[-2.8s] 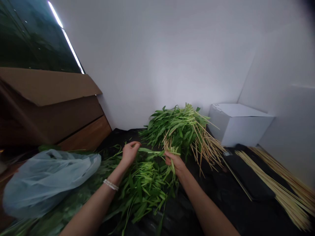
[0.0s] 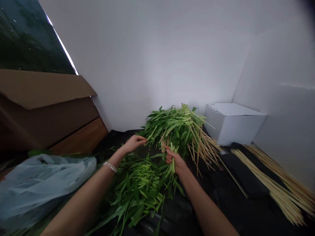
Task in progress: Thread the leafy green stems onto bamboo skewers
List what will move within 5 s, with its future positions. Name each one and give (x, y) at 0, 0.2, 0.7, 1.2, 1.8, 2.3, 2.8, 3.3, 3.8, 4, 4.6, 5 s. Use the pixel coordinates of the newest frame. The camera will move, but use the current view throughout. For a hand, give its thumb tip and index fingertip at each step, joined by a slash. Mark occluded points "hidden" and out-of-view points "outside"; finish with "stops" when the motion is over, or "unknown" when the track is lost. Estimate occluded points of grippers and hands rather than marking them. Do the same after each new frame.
leafy green stem: (151, 136) (158, 150) hidden hidden hidden hidden hidden hidden hidden hidden hidden hidden
leafy green stem: hidden hidden hidden (116, 154) (116, 132) (140, 149) (148, 149) (152, 149) (151, 153) (149, 148) (177, 172) hidden
left hand: (148, 142)/(147, 144) (153, 154)/(154, 156) (142, 146)/(143, 148) (122, 151)/(121, 151) (120, 130)/(119, 128) (160, 152)/(161, 150) (132, 135)/(132, 132) (144, 149)/(149, 147) (139, 152)/(141, 153) (136, 148)/(137, 150) (136, 145)/(137, 145) (140, 148)/(139, 148)
right hand: (166, 150)/(165, 147) (167, 149)/(164, 146) (168, 147)/(167, 151) (169, 147)/(170, 154) (168, 147)/(170, 155) (162, 151)/(163, 148) (172, 145)/(174, 147) (172, 145)/(174, 147) (172, 144)/(173, 146) (170, 145)/(171, 147) (171, 145)/(173, 151) (170, 146)/(171, 151)

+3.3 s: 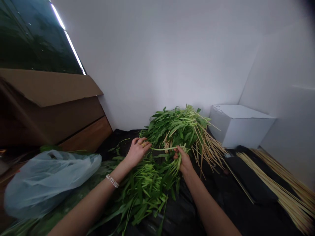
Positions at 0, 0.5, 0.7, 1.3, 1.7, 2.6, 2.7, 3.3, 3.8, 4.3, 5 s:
bunch of trimmed green stems: (179, 161) (179, 160) (178, 161) (178, 163) (178, 164) (179, 166) (178, 165) (178, 165) (177, 167) (178, 168) (175, 170)
leafy green stem: (155, 149) (155, 153) (153, 148) (180, 173) hidden hidden hidden hidden hidden hidden hidden
leafy green stem: hidden hidden hidden (119, 144) (119, 144) (120, 142) (120, 143) (155, 148) (158, 150) (158, 152) (158, 147)
left hand: (147, 149)/(152, 147) (142, 151)/(145, 153) (139, 148)/(141, 149) (140, 145)/(140, 145) (143, 147)/(142, 147) (125, 144)/(123, 147) (121, 145)/(121, 147) (154, 150)/(153, 149) (153, 150)/(152, 148) (151, 148)/(150, 146) (146, 142)/(147, 140)
right hand: (176, 145)/(177, 148) (176, 145)/(176, 147) (173, 146)/(174, 148) (175, 146)/(176, 152) (173, 147)/(175, 152) (173, 149)/(172, 152) (173, 149)/(172, 152) (171, 150)/(169, 147) (168, 155)/(169, 154) (167, 156)/(164, 158) (163, 158)/(168, 162)

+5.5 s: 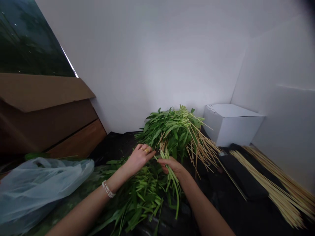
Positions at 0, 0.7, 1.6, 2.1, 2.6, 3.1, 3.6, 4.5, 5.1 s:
bunch of trimmed green stems: (170, 172) (171, 173) (171, 173) (171, 171) (171, 170) (172, 168) (174, 167) (176, 165) (177, 165)
leafy green stem: hidden hidden hidden (59, 161) (125, 133) (158, 163) (159, 159) (165, 172) (170, 184)
left hand: (152, 156)/(156, 153) (132, 164)/(135, 161) unknown
right hand: (158, 161)/(163, 164) (159, 160)/(163, 162) (160, 159)/(163, 162) (160, 159)/(162, 161) (161, 156)/(162, 160) (164, 153)/(161, 152) (169, 147)/(170, 152) unknown

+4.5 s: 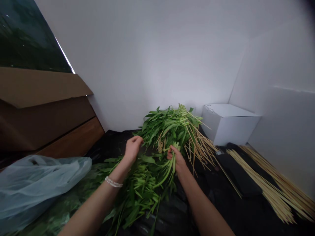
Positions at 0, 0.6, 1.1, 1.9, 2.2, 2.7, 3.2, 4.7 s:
bunch of trimmed green stems: (174, 164) (175, 163) (164, 169) (165, 161) (166, 160) (161, 156) (125, 168) (92, 232)
leafy green stem: (163, 170) (167, 182) hidden hidden hidden hidden hidden hidden
left hand: (141, 141)/(144, 144) (145, 154)/(147, 151) (152, 160)/(152, 156) (137, 145)/(141, 146) (148, 145)/(142, 131) (170, 150)/(168, 140) (141, 162)/(139, 161) (110, 216)/(109, 221)

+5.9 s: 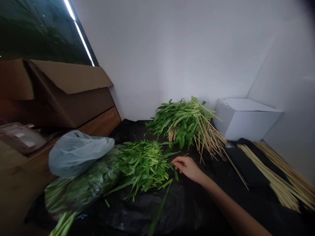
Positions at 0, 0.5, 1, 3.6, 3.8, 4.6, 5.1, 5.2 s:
handful of bamboo skewers: hidden hidden hidden hidden (294, 141) (201, 171) stops
short leafy green sprig: (166, 184) (166, 184) (166, 184) (166, 184) (166, 184) (166, 184) (165, 178) (167, 176)

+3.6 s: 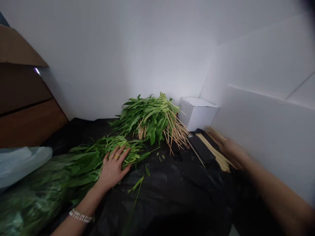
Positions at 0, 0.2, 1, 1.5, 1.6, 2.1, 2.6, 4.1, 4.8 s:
handful of bamboo skewers: hidden (225, 128) (171, 164) (173, 163) (173, 164) (176, 164) stops
short leafy green sprig: (136, 186) (136, 186) (136, 186) (135, 184) (137, 181) (110, 168) (111, 170) stops
left hand: (130, 162)/(131, 148) (130, 162)/(131, 148) (131, 163)/(129, 149) (140, 184)/(137, 183) (140, 180)/(138, 180) (117, 156)/(118, 152) (118, 154)/(121, 152) (121, 155)/(122, 154) (124, 158)/(123, 157)

